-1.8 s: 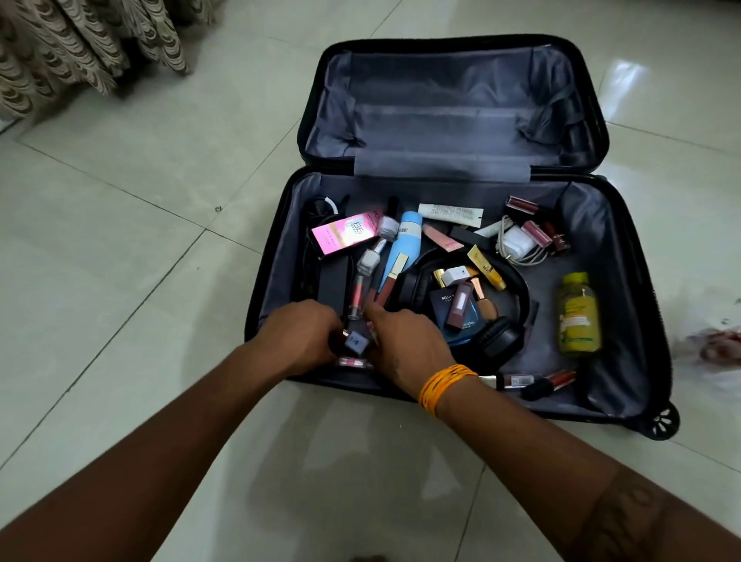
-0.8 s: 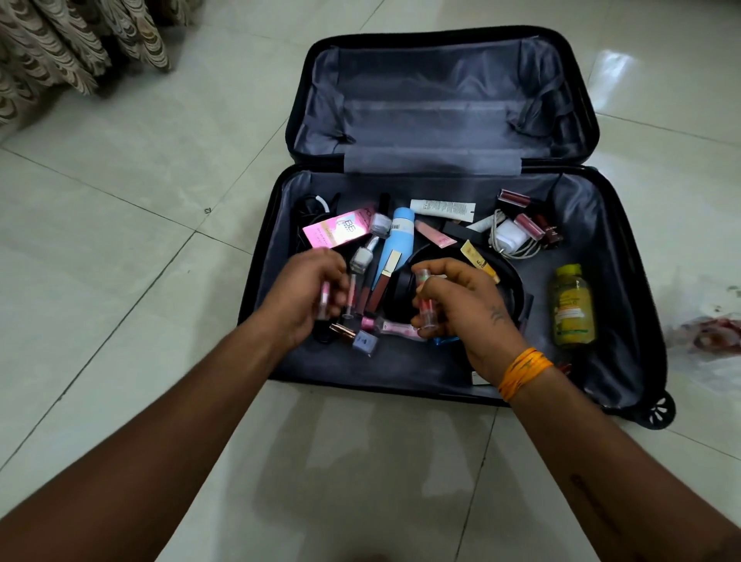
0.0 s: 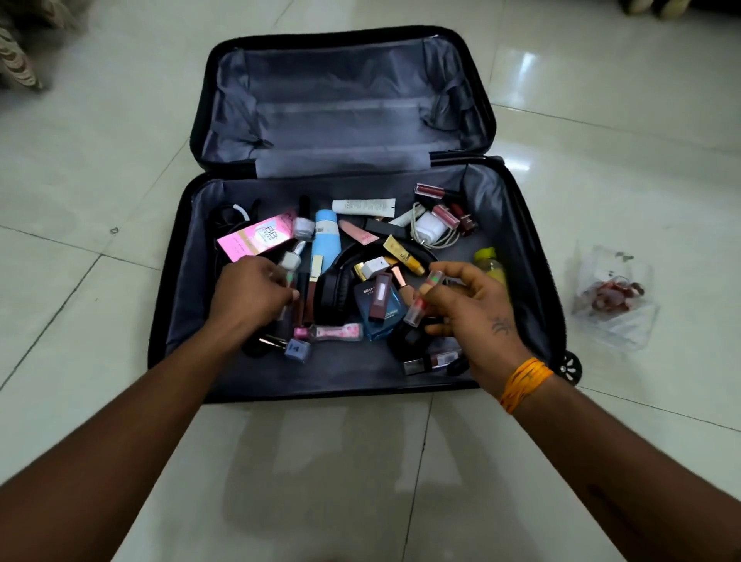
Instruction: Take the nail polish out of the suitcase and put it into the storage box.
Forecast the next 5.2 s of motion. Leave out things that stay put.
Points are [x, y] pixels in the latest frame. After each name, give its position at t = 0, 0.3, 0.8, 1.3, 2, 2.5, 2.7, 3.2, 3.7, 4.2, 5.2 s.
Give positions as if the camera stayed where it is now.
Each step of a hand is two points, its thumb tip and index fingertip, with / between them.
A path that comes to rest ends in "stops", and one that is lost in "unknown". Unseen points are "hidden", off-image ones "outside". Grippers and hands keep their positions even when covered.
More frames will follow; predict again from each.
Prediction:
small clear red cosmetic vial with green end: [423, 298] [479, 304] outside [725, 304] [694, 303] [684, 308] stops
small clear pink cosmetic vial: hidden hidden hidden hidden hidden hidden hidden [675, 307] [714, 301] [694, 292] [655, 312]
small clear red cosmetic vial with green end: [286, 299] [394, 260] [662, 273] [693, 289] [691, 295] [674, 301] [665, 301] stops
left hand: [300, 295]/[290, 284] [399, 265]/[391, 249] [667, 279]/[677, 255] [688, 291]/[700, 281] [686, 302]/[688, 294] [685, 305]/[672, 279] outside/[720, 244] outside/[731, 221] [670, 263]/[677, 275] [682, 201]/[695, 243] [613, 302]/[593, 283]
right hand: [421, 288]/[431, 270] [472, 303]/[483, 279] [740, 272]/outside [726, 309]/outside [691, 308]/[697, 293] [698, 307]/[706, 294] [729, 296]/[731, 290] [712, 295]/[708, 299] [707, 303]/[714, 292] [693, 297]/[711, 281] [659, 327]/[669, 314]

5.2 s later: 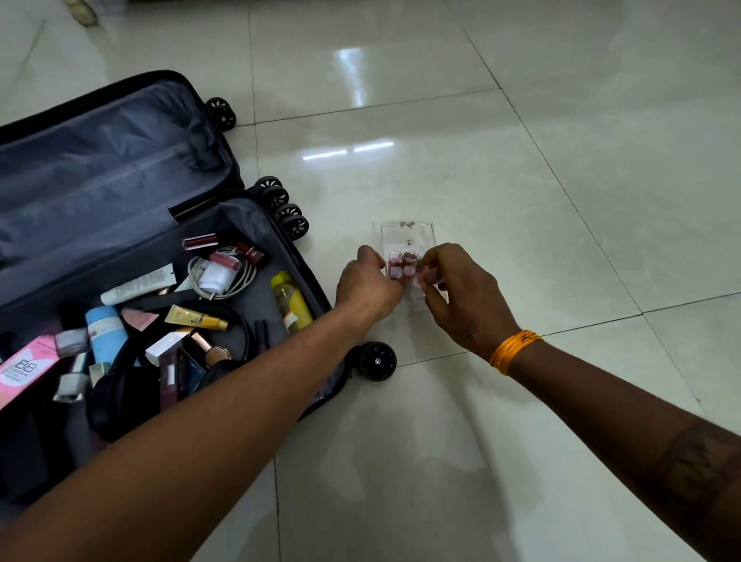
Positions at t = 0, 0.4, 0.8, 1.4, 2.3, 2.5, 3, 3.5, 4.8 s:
clear plastic storage box with lid: [408, 269] [409, 269] [411, 270] [411, 271] [423, 275] [424, 277] [433, 283] [427, 280] hidden
left hand: [397, 277]/[380, 266] [393, 278]/[380, 267] [395, 275]/[382, 268] [384, 293]/[386, 282] [383, 297]/[385, 290] [377, 285]/[387, 289] [410, 256]/[405, 279] [409, 265]/[407, 283] unknown
right hand: [433, 286]/[430, 273] [438, 283]/[432, 269] [430, 275]/[432, 271] [431, 249]/[432, 248] [444, 287]/[447, 235] [443, 303]/[442, 241] [457, 307]/[445, 245] [459, 267]/[454, 287] unknown

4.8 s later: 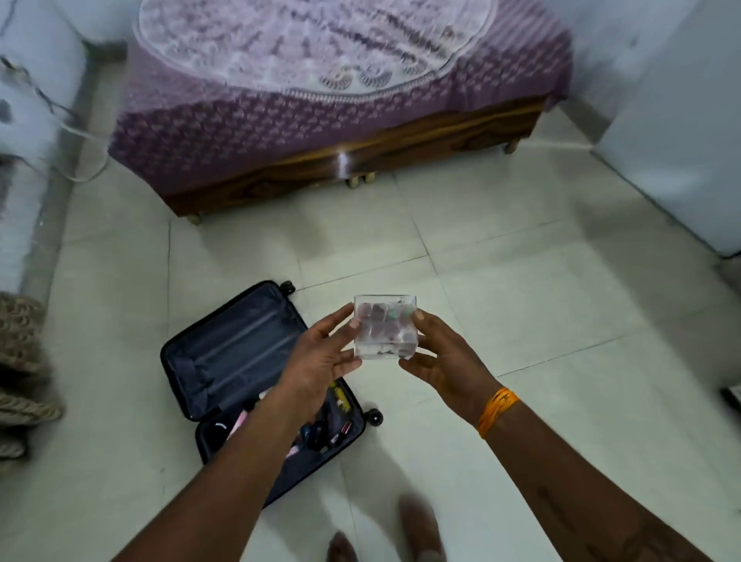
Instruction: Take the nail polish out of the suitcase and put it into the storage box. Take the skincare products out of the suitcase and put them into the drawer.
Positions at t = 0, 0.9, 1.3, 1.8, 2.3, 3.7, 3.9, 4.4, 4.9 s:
clear plastic storage box with lid: [386, 327] hidden hidden outside outside hidden hidden hidden hidden

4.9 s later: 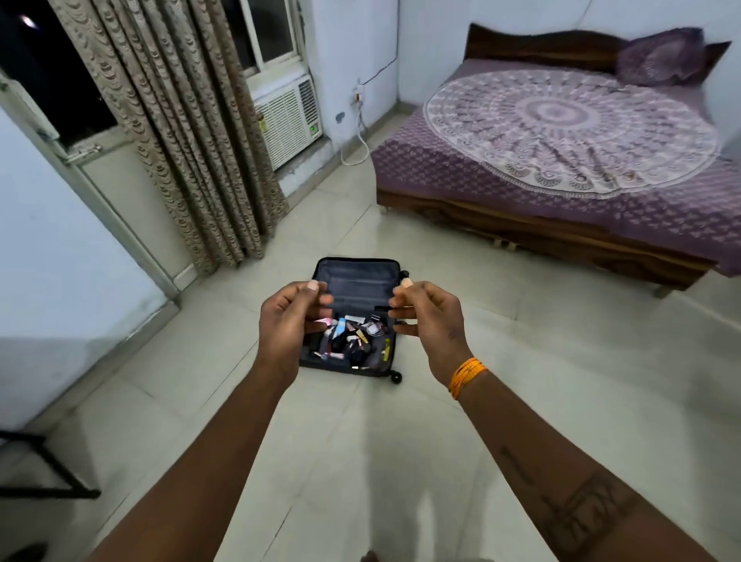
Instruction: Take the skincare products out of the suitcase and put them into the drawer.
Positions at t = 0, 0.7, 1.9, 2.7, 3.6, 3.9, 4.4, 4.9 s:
pink Pond's BB cream carton: [326, 322] [326, 322] [327, 319] [325, 317] [331, 259] [336, 217] [397, 210] [542, 317]
light blue skincare tube: [339, 329] [339, 329] [339, 324] [342, 319] [348, 263] [354, 223] [416, 222] [576, 369]
left hand: [312, 288]/[326, 292] [289, 236]/[296, 241] [325, 325]/[324, 321] [323, 325]/[321, 316] [331, 261]/[332, 259] [336, 222]/[337, 221] [397, 225]/[404, 217] [549, 341]/[565, 349]
right hand: [404, 287]/[396, 301] [342, 235]/[340, 247] [336, 323]/[341, 322] [339, 320]/[345, 318] [350, 264]/[353, 260] [357, 225]/[361, 224] [421, 232]/[431, 234] [593, 403]/[613, 415]

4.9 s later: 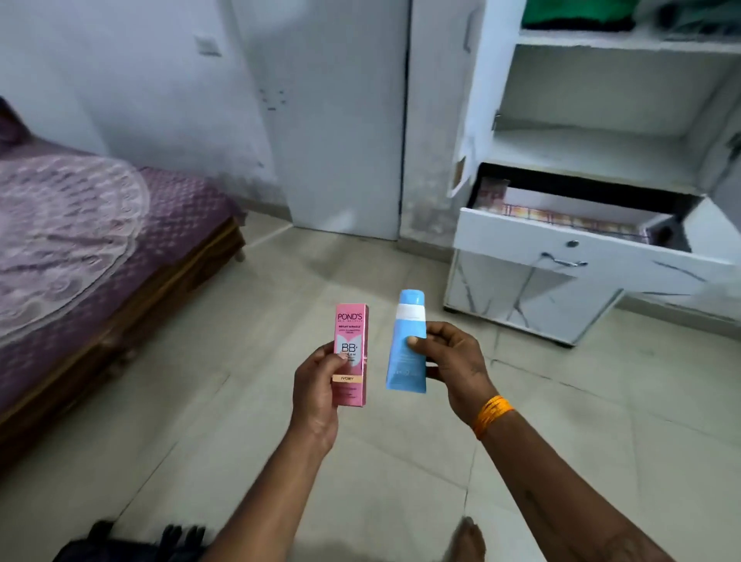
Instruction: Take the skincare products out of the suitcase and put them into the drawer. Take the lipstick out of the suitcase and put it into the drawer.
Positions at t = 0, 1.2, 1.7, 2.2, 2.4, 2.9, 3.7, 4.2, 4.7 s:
pink Pond's BB cream carton: [350, 355] [634, 197] [637, 235] [638, 248] [640, 246] [668, 210] hidden hidden hidden
light blue skincare tube: [408, 342] [689, 202] [662, 233] [663, 241] [669, 232] [686, 215] hidden hidden hidden
left hand: [358, 354]/[366, 343] [623, 213]/[622, 207] [635, 245]/[628, 242] [630, 258]/[622, 250] [630, 254]/[622, 248] [595, 179]/[592, 175] [389, 314]/[384, 315] outside outside
right hand: [420, 338]/[424, 328] [690, 221]/[697, 220] [662, 244]/[662, 245] [661, 249]/[667, 248] [662, 237]/[665, 239] [615, 163]/[616, 167] [402, 275]/[403, 285] [151, 521]/[167, 529] outside

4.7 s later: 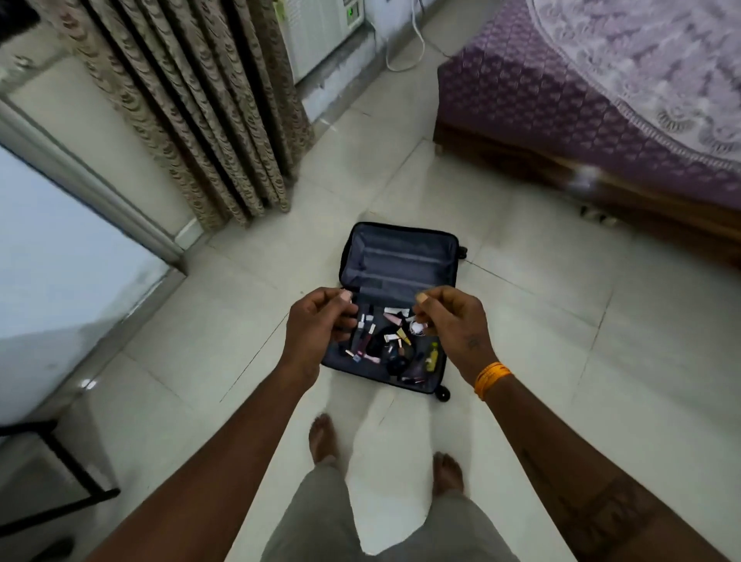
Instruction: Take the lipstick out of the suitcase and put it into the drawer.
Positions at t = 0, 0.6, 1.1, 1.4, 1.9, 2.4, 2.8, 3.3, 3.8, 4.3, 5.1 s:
blue nail polish with rose-gold cap: [353, 356] [353, 356] [354, 351] [356, 356] [351, 320] [365, 319] [363, 322] [352, 328] [368, 320] [378, 321] [393, 321]
white nail polish with silver cap: [361, 322] [361, 322] [361, 322] [361, 322] [361, 322] [368, 321] [366, 321] [357, 323] [374, 321] [385, 325] [400, 325]
lilac nail polish with black cap: [369, 315] [369, 315] [365, 316] [366, 313] [372, 311] [377, 309] [385, 312] [395, 316] [406, 321] [412, 328] [422, 342]
tan nail polish with rose-gold cap: hidden hidden [398, 347] [398, 347] [398, 347] [398, 347] [398, 347] [398, 347] [398, 347] [398, 346] [416, 337]
left hand: [345, 297]/[349, 303] [336, 315]/[338, 316] [358, 347]/[352, 356] [361, 350]/[352, 357] [356, 320]/[352, 322] [364, 320]/[358, 321] [366, 323]/[362, 323] [359, 319]/[359, 321] [379, 320]/[378, 319] [391, 329]/[387, 326] [407, 328]/[404, 326]
right hand: [424, 298]/[418, 309] [368, 316]/[366, 321] [364, 317]/[363, 323] [363, 314]/[362, 321] [365, 313]/[372, 311] [377, 312]/[379, 319] [376, 323]/[373, 317] [375, 322]/[375, 317] [400, 320]/[401, 325] [401, 346]/[406, 347] [413, 338]/[415, 344]

